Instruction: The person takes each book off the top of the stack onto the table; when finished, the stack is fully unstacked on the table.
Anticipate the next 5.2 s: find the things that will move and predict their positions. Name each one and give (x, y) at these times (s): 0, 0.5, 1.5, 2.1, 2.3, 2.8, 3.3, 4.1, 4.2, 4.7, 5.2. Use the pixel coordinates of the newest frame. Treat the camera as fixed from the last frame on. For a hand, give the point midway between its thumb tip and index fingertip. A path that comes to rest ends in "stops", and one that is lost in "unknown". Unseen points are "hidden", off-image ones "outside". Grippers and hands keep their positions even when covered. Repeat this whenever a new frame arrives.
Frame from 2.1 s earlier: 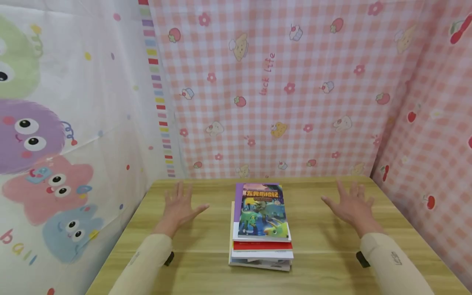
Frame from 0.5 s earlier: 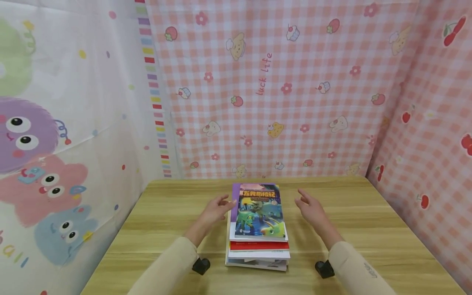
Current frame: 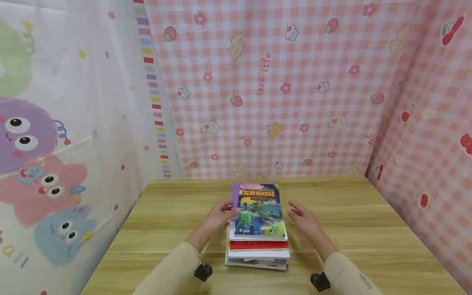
dark green cartoon adventure book: (260, 211) (260, 210) (254, 212) (249, 214) (246, 214) (233, 206) (208, 184) (209, 194) (208, 196) (206, 197) (204, 196)
left hand: (235, 202) (238, 208) (234, 209) (229, 212) (227, 212) (214, 204) (192, 187) (195, 192) (194, 193) (193, 196) (207, 194)
right hand: (285, 203) (282, 208) (277, 210) stops

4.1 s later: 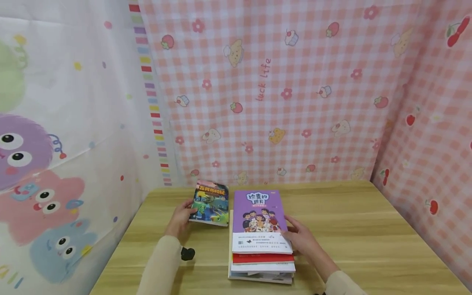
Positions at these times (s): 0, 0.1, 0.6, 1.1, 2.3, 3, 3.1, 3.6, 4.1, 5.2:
purple book with cartoon children: (260, 220) (260, 220) (260, 220) (260, 220) (260, 220) (247, 219) (246, 220) (242, 217) (217, 202) (160, 204)
left hand: (196, 201) (195, 201) (194, 204) (208, 203) (238, 217) (225, 221) (225, 221) (220, 215) (198, 205) (144, 205)

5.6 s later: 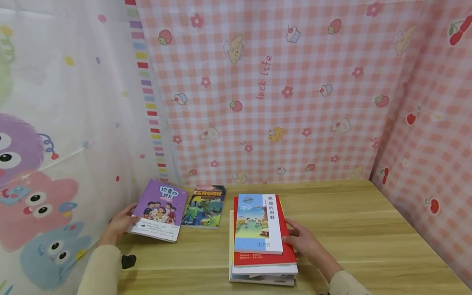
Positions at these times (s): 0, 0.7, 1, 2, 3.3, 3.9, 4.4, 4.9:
light blue and white book: (258, 222) (258, 222) (258, 222) (258, 222) (262, 232) (253, 235) (244, 231) (240, 220)
left hand: (142, 207) (157, 199) (175, 196) (230, 208) (237, 216) (231, 219) (224, 215) (218, 209)

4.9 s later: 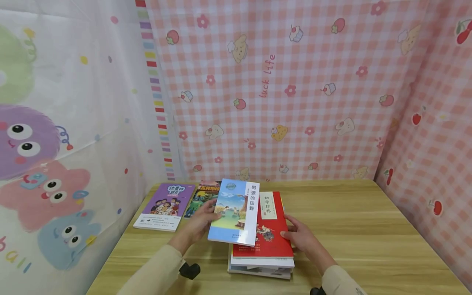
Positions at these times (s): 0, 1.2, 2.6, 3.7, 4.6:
light blue and white book: (236, 211) (195, 230) (201, 251) stops
red book with white title strip: (268, 225) (268, 225) (268, 225) (268, 225) (258, 223)
left hand: (220, 203) (183, 223) (195, 226) (232, 209) (238, 213)

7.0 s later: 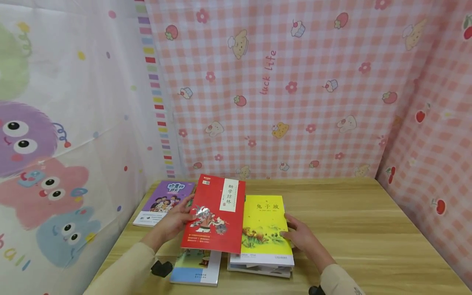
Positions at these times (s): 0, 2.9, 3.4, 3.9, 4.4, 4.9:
red book with white title strip: (216, 212) (139, 261) stops
left hand: (197, 201) (127, 248) (141, 229) (194, 208) (233, 216) (239, 219)

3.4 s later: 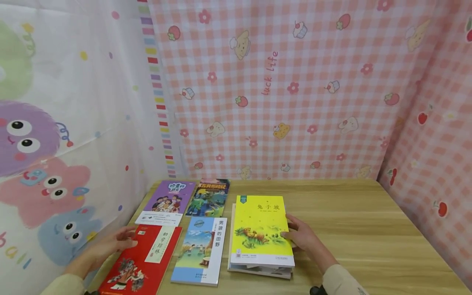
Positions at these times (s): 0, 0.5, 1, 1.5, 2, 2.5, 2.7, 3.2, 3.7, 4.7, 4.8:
yellow book with rabbit picture: (262, 229) (262, 229) (262, 228) (266, 227) (283, 230) (307, 212) (322, 205) (319, 206) (312, 204) stops
pink and white book with sea picture: hidden hidden hidden hidden (248, 235) (262, 233) stops
left hand: (142, 229) (195, 208) (234, 217) (240, 220) (243, 221) stops
right hand: (280, 220) (282, 216) (282, 221) (284, 221) (299, 221) (323, 205) (336, 200) (333, 199) (328, 190) (278, 221) (278, 223)

